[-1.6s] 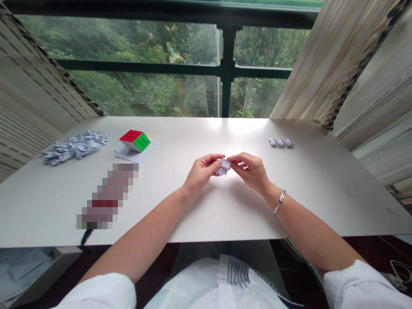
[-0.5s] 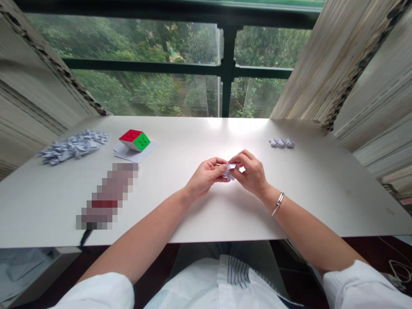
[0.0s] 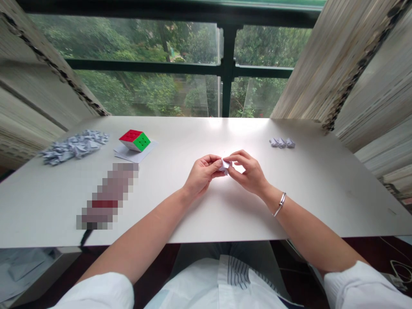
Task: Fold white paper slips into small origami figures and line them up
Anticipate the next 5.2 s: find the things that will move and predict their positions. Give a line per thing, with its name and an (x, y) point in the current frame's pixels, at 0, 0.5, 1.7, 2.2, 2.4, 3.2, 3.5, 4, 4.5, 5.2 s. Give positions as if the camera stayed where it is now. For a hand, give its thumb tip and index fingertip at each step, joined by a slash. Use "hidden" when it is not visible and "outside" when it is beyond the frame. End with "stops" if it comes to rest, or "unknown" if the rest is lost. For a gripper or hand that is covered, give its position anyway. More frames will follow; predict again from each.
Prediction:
right hand: (230, 167)/(224, 162) (228, 166)/(227, 164) (227, 166)/(230, 169) (226, 168)/(227, 169) (226, 168)/(228, 168) (228, 163)/(232, 166) (228, 165)/(233, 166) (224, 169)/(227, 170) (224, 170)/(225, 174) (228, 161)/(226, 166)

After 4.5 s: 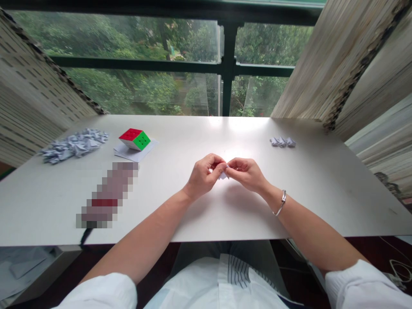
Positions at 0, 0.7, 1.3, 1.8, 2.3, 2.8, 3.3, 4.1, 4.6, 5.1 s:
folded white paper slip: (224, 173) (222, 163) (223, 168) (227, 165) (226, 166) (226, 167) (222, 167) (221, 168) (223, 167) (225, 166)
left hand: (227, 166)/(225, 168) (222, 160)/(222, 158) (225, 162)/(225, 162) (227, 166)/(225, 164) (227, 165)/(222, 164) (226, 163)/(223, 163) (226, 161)/(223, 164) (226, 163)/(223, 158) stops
right hand: (224, 170)/(226, 173) (229, 161)/(227, 165) (226, 166)/(226, 168) (228, 166)/(228, 163) (230, 163)/(230, 163) (229, 163)/(229, 159) (231, 168)/(226, 164) (232, 170)/(225, 169) (231, 171)/(227, 170) (230, 166)/(230, 167)

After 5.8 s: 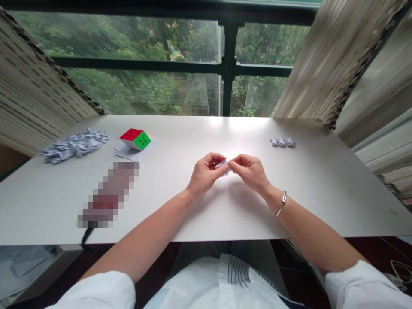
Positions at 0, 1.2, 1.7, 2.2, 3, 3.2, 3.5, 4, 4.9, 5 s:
left hand: (231, 167)/(225, 161) (229, 165)/(221, 156) (228, 165)/(220, 158) (227, 165)/(221, 155) (229, 165)/(223, 159) (227, 165)/(217, 162) (228, 166)/(219, 165) (229, 165)/(216, 163) (223, 161)/(211, 159) (224, 161)/(213, 158)

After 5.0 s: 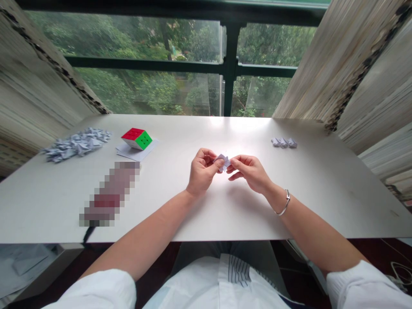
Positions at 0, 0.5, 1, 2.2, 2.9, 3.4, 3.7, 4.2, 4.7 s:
left hand: (225, 161)/(214, 158) (227, 164)/(222, 157) (228, 165)/(224, 158) (230, 167)/(220, 163) (230, 168)/(228, 169) (229, 167)/(227, 167) (229, 168)/(229, 165) stops
right hand: (231, 160)/(229, 166) (231, 163)/(229, 168) (229, 163)/(232, 170) (229, 166)/(231, 168) (228, 166)/(229, 164) (229, 168)/(230, 166) (231, 169)/(233, 168) (233, 170)/(232, 169) (235, 172)/(233, 172)

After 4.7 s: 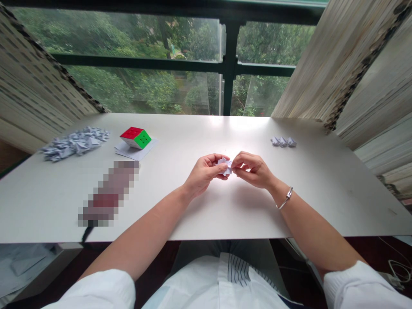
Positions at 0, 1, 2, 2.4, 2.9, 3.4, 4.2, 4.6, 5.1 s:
folded white paper slip: (226, 167) (222, 162) (223, 165) (226, 165) (226, 166) (227, 164) (227, 163) (232, 155) (223, 157)
left hand: (230, 166)/(229, 160) (229, 165)/(224, 159) (228, 166)/(223, 161) (230, 165)/(226, 159) (230, 163)/(226, 163) (228, 161)/(224, 163) stops
right hand: (235, 170)/(233, 170) (227, 167)/(232, 168) (231, 162)/(232, 167) (229, 164)/(233, 166) (229, 163)/(233, 166) (229, 161)/(232, 164) (226, 165)/(230, 169) (235, 159)/(237, 163) (232, 168)/(223, 160)

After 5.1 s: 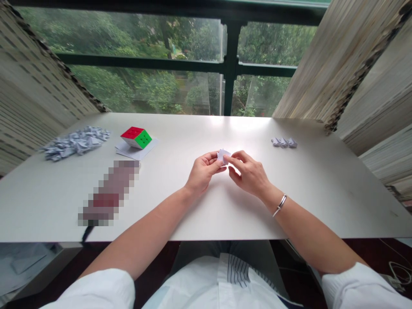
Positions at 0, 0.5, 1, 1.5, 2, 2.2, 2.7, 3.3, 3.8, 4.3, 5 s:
folded white paper slip: (223, 157) (227, 163) (228, 164) (226, 162) (225, 162) (225, 166) (225, 169) (224, 170) (224, 164) (225, 168) (226, 172)
left hand: (226, 160)/(225, 155) (228, 164)/(225, 158) (229, 164)/(227, 161) (228, 162)/(225, 161) (226, 159)/(224, 162) (226, 159)/(225, 164) (226, 159)/(226, 166) (227, 159)/(226, 165) (223, 156)/(222, 160) (227, 159)/(226, 164) (229, 164)/(229, 167)
right hand: (232, 168)/(224, 160) (230, 163)/(231, 161) (231, 161)/(230, 161) (231, 161)/(235, 163) (232, 163)/(231, 162) (233, 166)/(227, 163) (233, 169)/(226, 166) (232, 172)/(225, 167) (231, 162)/(231, 165) (229, 167)/(231, 168) (229, 172)/(233, 173)

